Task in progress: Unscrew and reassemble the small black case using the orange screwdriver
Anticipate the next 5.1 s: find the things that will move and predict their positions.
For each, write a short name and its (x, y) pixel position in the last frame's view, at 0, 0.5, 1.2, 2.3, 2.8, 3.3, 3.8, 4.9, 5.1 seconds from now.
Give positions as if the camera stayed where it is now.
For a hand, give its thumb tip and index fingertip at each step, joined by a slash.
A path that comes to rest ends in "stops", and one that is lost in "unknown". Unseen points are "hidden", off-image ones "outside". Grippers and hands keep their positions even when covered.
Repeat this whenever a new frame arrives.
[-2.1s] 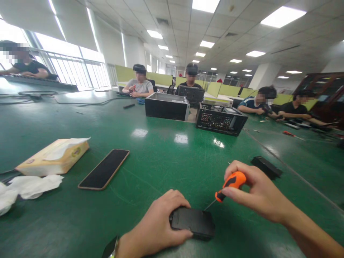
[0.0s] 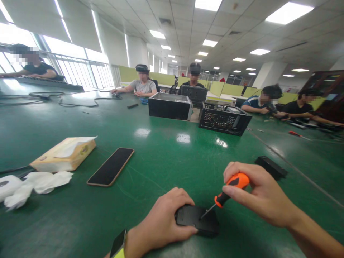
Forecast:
orange-handled screwdriver: (226, 193) (224, 193) (222, 196) (223, 200) (221, 198) (221, 203) (229, 181) (224, 174) (224, 174)
right hand: (222, 187)/(228, 189) (220, 186)/(227, 189) (217, 190)/(224, 192) (222, 202)/(224, 195) (220, 202)/(223, 196) (225, 211)/(224, 207) (233, 179)/(232, 176) (256, 224)/(257, 225) (249, 232)/(253, 236)

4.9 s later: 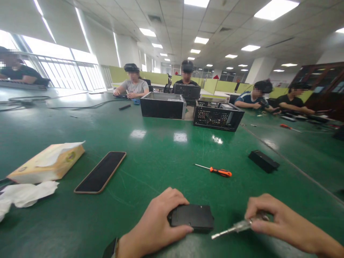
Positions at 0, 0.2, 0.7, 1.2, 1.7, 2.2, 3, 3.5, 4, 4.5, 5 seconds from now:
orange-handled screwdriver: (218, 171) (218, 171) (218, 171) (218, 171) (218, 171) (218, 171) (218, 171) (218, 165) (238, 189) (230, 188) (224, 201)
clear tester screwdriver: (242, 226) (238, 232) (236, 225) (227, 215) (214, 232) (322, 181) (230, 165) (225, 173) stops
small black case: (191, 218) (191, 219) (190, 219) (191, 218) (200, 223) (310, 204) stops
small black case: (263, 161) (263, 161) (263, 161) (263, 161) (263, 161) (263, 161) (193, 219) (194, 219) (195, 218) (195, 216) (194, 218)
left hand: (191, 231)/(191, 211) (193, 229)/(192, 210) (191, 230)/(192, 210) (190, 230)/(190, 210) (198, 243)/(195, 213) (185, 214)/(188, 201) (195, 230)/(194, 210) (196, 230)/(198, 206) (197, 229)/(198, 208) (196, 228)/(198, 208) (198, 230)/(199, 210)
right hand: (249, 220)/(250, 220) (243, 228)/(247, 231) (237, 222)/(241, 230) (228, 218)/(227, 226) (214, 238)/(206, 221) (311, 184)/(309, 179) (231, 170)/(230, 177) (220, 167)/(219, 170) (236, 183)/(240, 191) (231, 191)/(228, 181) (230, 188)/(236, 198)

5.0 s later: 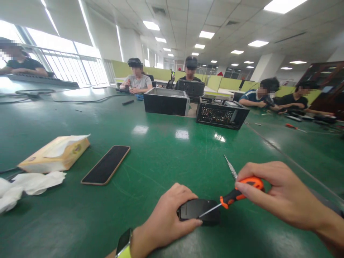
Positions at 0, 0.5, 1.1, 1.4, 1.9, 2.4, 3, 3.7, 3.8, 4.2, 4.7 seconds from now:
orange-handled screwdriver: (233, 196) (228, 195) (220, 165) (195, 181) stops
clear tester screwdriver: (232, 170) (232, 170) (232, 170) (233, 170) (237, 223) (234, 206) (211, 216) (211, 209) (212, 210) (207, 209) (237, 160)
small black case: (199, 212) (199, 211) (199, 212) (198, 211) (200, 211) (200, 205) (197, 210) (196, 210) (196, 210) (197, 210) (234, 163)
left hand: (201, 224)/(202, 204) (201, 225)/(202, 203) (201, 224)/(201, 203) (201, 224)/(200, 202) (202, 224)/(200, 203) (200, 219)/(199, 198) (200, 226)/(198, 203) (195, 230)/(195, 198) (196, 231)/(194, 199) (190, 227)/(191, 197) (181, 188)/(182, 181)
right hand: (236, 184)/(242, 194) (236, 192)/(234, 189) (226, 167)/(225, 165) (237, 169)/(240, 173) (242, 221)/(246, 226) (235, 212)/(233, 213) (199, 234)/(197, 204) (205, 232)/(204, 203) (206, 232)/(203, 202) (207, 225)/(203, 205) (236, 166)/(239, 163)

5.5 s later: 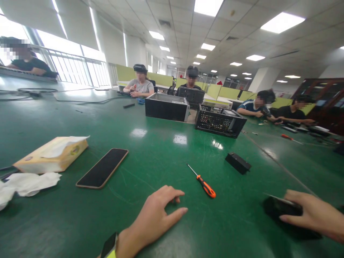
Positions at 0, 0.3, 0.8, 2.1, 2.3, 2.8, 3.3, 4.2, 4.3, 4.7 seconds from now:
orange-handled screwdriver: (203, 183) (203, 183) (203, 183) (206, 185) (236, 189) (237, 192) (238, 193) (243, 204) (235, 207) (234, 208)
clear tester screwdriver: (285, 201) (236, 192) (227, 187) stops
small black case: (290, 216) (202, 235) (190, 233) (193, 230) (195, 229) (195, 229) (196, 230) (192, 236) stops
left hand: (185, 210)/(186, 198) outside/(196, 203) outside/(191, 218) outside/(189, 225) outside/(191, 225) outside/(191, 224) outside/(195, 224) (195, 251)/(195, 225) stops
right hand: (269, 220)/(273, 215) (228, 213)/(223, 190) (220, 231)/(209, 198) (210, 186)/(208, 186) (235, 181)/(233, 183) (241, 184)/(237, 186) (243, 184)/(238, 186) (243, 190)/(243, 191) (238, 192)/(239, 195) (234, 195)/(236, 197)

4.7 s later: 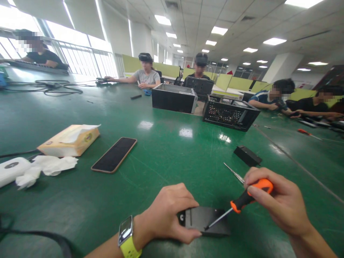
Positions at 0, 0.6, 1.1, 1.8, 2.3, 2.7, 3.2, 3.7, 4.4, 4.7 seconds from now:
orange-handled screwdriver: (243, 200) (242, 206) (245, 215) (218, 183) stops
clear tester screwdriver: (238, 177) (238, 177) (238, 177) (237, 174) (245, 222) (250, 221) (247, 219) (248, 213) (240, 214) (245, 210)
small black case: (204, 221) (203, 222) (204, 222) (203, 221) (204, 220) (205, 219) (204, 219) (204, 219) (205, 214) (204, 215)
left hand: (203, 236)/(202, 213) (203, 237)/(201, 212) (202, 235)/(201, 213) (200, 234)/(201, 212) (200, 233)/(202, 211) (201, 233)/(201, 211) (202, 233)/(202, 211) (202, 232)/(201, 212) (201, 230)/(200, 208) (200, 229)/(199, 209)
right hand: (246, 187)/(247, 189) (247, 196)/(249, 194) (248, 207)/(247, 194) (238, 174)/(239, 175) (251, 228)/(248, 226) (250, 226)/(247, 222) (249, 228)/(248, 226) (244, 220)/(243, 219) (231, 219)/(227, 218) (235, 211)/(232, 213)

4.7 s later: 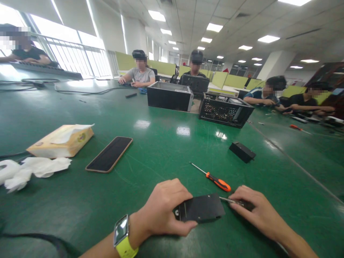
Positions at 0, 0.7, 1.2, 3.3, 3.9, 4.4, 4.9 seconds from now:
small black case: (199, 209) (199, 212) (232, 162) (238, 152) (238, 152) (236, 154) (234, 154)
left hand: (196, 223)/(195, 204) (195, 232)/(191, 204) (185, 189)/(183, 175) unknown
right hand: (229, 204)/(227, 206) (204, 235)/(197, 202) (233, 167)/(235, 162) (242, 162)/(241, 165) (217, 165)/(217, 165) (238, 160)/(244, 153) (235, 158)/(240, 155)

